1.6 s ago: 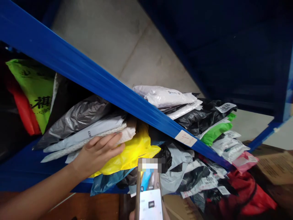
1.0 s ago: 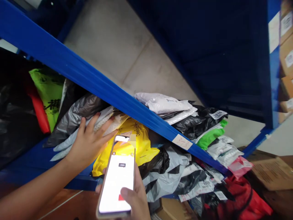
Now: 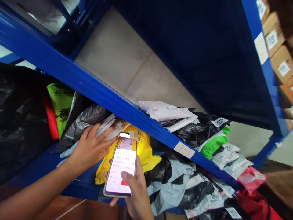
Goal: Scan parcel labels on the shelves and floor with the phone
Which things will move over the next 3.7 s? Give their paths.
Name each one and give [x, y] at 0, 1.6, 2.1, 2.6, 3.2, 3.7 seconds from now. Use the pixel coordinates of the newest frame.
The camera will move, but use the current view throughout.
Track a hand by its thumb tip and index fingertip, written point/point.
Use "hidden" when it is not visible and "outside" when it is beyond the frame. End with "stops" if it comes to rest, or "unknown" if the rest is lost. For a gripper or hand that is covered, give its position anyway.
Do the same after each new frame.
smartphone: [122, 165] hidden hidden hidden [106, 178] [107, 179]
white parcel with blue print: [114, 131] [127, 150] stops
white bubble mailer: [106, 126] [107, 129] [103, 141] [105, 133] stops
pale blue-white poly mailer: [73, 149] [92, 134] [93, 137] [98, 130] stops
left hand: [109, 144]/[116, 138] [113, 164]/[110, 144] [107, 169]/[102, 169] [101, 159]/[104, 144] [103, 161]/[104, 146] [102, 161]/[104, 147]

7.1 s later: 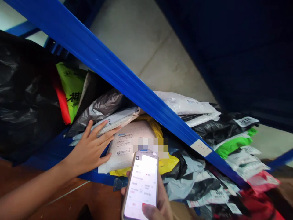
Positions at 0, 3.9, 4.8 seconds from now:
smartphone: [142, 187] hidden [96, 167]
white bubble mailer: [117, 123] [113, 149] [113, 149]
pale blue-white poly mailer: [109, 120] [117, 123] [119, 116]
left hand: [115, 151]/[116, 140] [97, 147]/[111, 126] [96, 134]/[107, 121]

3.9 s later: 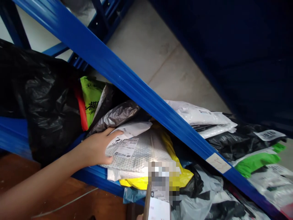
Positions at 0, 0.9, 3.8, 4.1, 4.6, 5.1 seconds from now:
smartphone: hidden [113, 175] hidden hidden hidden [121, 177]
pale blue-white poly mailer: [128, 130] [127, 122] [130, 131] [134, 143] [130, 143] [148, 152]
silver-grey plastic parcel: [115, 117] [115, 117] [116, 123] [122, 130] [110, 117] [110, 120]
left hand: [109, 154]/[122, 133] [108, 140]/[118, 128] [110, 154]/[124, 136] [114, 153]/[124, 144] [112, 166]/[110, 162] [123, 160]/[130, 143]

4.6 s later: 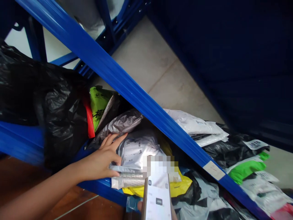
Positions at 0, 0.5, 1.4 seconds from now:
smartphone: hidden [131, 184] [128, 179]
pale blue-white poly mailer: [139, 152] [155, 160] [155, 160]
left hand: [116, 174]/[114, 169] [127, 167]/[133, 150] [122, 166]/[132, 148]

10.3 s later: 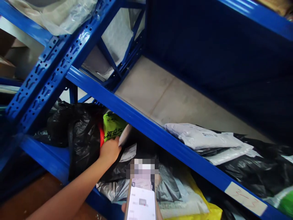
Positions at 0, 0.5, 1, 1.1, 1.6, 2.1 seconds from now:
smartphone: hidden hidden [119, 154] [120, 149] [122, 141] [122, 141]
flat white envelope: [125, 136] [132, 154] [138, 158] [139, 159] [135, 159] [135, 159]
left hand: [119, 146]/[118, 140] [121, 172]/[134, 161] unknown

